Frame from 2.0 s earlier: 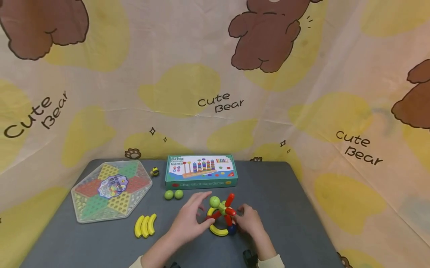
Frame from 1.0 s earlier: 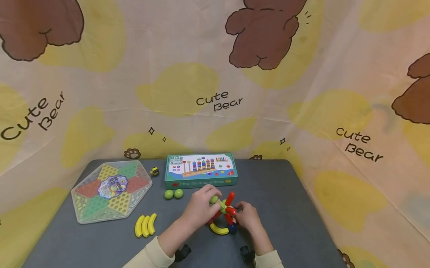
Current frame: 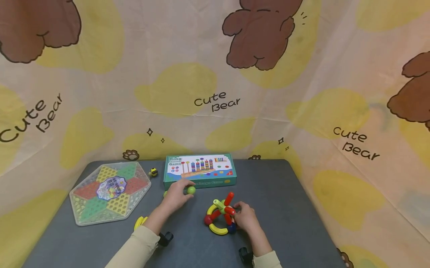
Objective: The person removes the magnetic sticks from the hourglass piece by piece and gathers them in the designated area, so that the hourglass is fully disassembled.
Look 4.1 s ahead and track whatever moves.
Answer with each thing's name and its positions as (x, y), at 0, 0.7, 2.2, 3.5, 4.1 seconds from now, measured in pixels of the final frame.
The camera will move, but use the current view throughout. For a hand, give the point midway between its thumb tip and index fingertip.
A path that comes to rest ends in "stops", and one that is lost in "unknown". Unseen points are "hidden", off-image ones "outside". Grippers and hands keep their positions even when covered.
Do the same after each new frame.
red magnetic stick: (230, 211) (230, 211) (229, 211) (229, 208) (239, 203)
left hand: (191, 190) (187, 192) (210, 221) (213, 223) (208, 220)
right hand: (231, 212) (231, 212) (233, 209) (221, 208) (236, 204)

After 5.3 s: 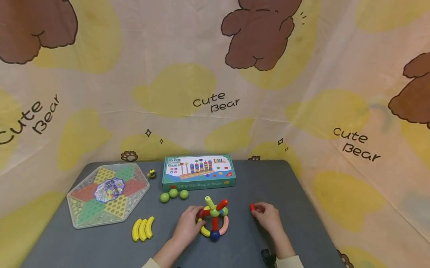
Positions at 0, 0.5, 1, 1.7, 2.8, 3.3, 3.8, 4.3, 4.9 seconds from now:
red magnetic stick: (222, 205) (221, 207) (223, 209) (224, 210) (228, 206) (233, 205) (249, 200) (259, 203) (258, 209)
light green magnetic stick: (210, 203) (210, 203) (211, 204) (212, 204) (213, 205) (214, 205) (217, 205) stops
blue magnetic stick: (221, 213) (221, 215) (223, 216) hidden (222, 221) (223, 222) (224, 225) (226, 225) (221, 226)
left hand: (202, 217) (200, 216) (202, 218) (203, 219) (204, 219) (201, 216) (202, 216) (210, 230) (205, 226)
right hand: (251, 210) (253, 207) (239, 202) (217, 209) (223, 205) (232, 202) (246, 199) (257, 203) (258, 207)

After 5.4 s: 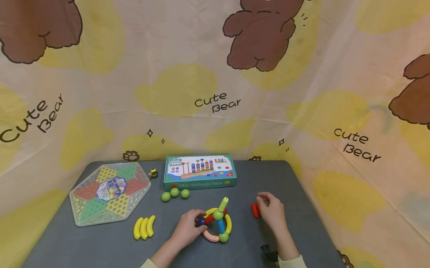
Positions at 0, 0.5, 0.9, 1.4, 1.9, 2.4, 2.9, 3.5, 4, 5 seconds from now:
light green magnetic stick: (223, 205) (223, 205) (225, 205) (225, 205) (237, 197) (260, 199) (264, 207) (261, 209) (258, 208) (261, 210)
red magnetic stick: hidden hidden hidden hidden (223, 214) (224, 220) stops
blue magnetic stick: (221, 226) (221, 227) (221, 228) (221, 228) (219, 228) (216, 232) (215, 233) (216, 233) (215, 233) hidden
left hand: (204, 223) (207, 223) (206, 224) (207, 225) (205, 222) (202, 221) (205, 222) (204, 218) (203, 218) (218, 222)
right hand: (255, 197) (235, 195) (221, 200) (217, 207) (233, 196) (258, 197) (262, 207) (259, 206) (253, 208) (222, 227)

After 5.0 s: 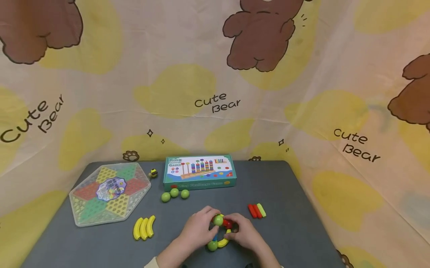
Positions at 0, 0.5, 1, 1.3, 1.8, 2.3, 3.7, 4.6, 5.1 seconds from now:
green magnetic ball: (218, 220) hidden hidden hidden (214, 206) (194, 187) (193, 193) stops
left hand: (218, 222) (221, 221) (222, 219) (222, 215) (220, 206) (195, 187) (193, 192) (207, 229) (210, 233)

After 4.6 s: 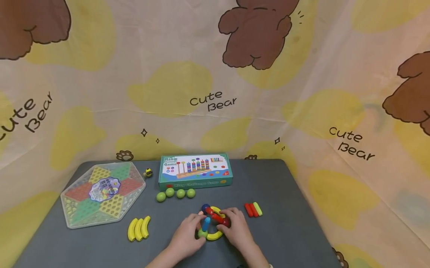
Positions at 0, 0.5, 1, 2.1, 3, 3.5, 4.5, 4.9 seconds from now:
red magnetic stick: (218, 219) (220, 217) (222, 214) (237, 203) (261, 199) (260, 205) stops
red magnetic stick: (210, 211) (209, 212) (210, 211) (209, 211) (215, 216) (219, 217) (219, 221) (219, 221)
blue magnetic stick: (206, 224) (205, 225) (204, 226) (204, 227) (198, 223) (201, 218) stops
right hand: (215, 222) (215, 220) (218, 218) (233, 204) (258, 198) (259, 205) (249, 201) (228, 211)

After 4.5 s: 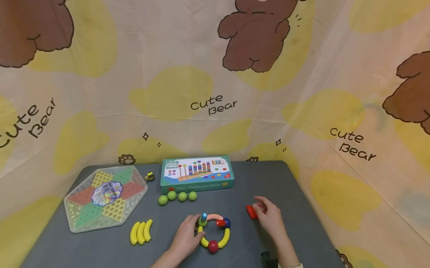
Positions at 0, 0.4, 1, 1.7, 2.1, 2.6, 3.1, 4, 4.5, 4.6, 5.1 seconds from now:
red magnetic stick: (221, 223) (221, 223) (221, 224) (222, 216) (235, 207) (253, 200) (265, 200) (267, 209) stops
blue magnetic stick: (204, 218) (204, 218) (204, 217) (205, 217) (205, 213) (209, 211) (215, 209) (221, 212) stops
right hand: (251, 203) (229, 213) (214, 227) (215, 218) (230, 208) (249, 200) (263, 202) (242, 207) (215, 216) stops

